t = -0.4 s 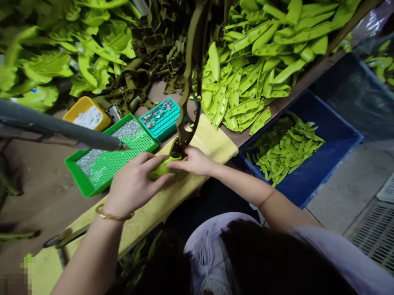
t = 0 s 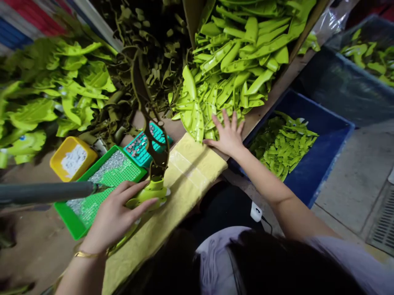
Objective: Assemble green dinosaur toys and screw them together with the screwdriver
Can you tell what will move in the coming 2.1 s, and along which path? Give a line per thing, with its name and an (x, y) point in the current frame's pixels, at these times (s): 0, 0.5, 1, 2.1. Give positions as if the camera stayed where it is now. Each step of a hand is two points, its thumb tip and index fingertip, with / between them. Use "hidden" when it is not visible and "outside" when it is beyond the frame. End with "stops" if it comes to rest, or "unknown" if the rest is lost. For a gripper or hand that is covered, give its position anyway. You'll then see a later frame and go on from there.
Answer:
light green dinosaur toy body: (151, 193) (151, 191) (151, 188) (124, 242)
long dark olive dinosaur wing: (147, 111) (136, 116) (126, 121) (156, 160)
right hand: (204, 140)/(213, 113) (266, 135)/(261, 133) (239, 152)/(242, 151) (125, 137)/(124, 122)

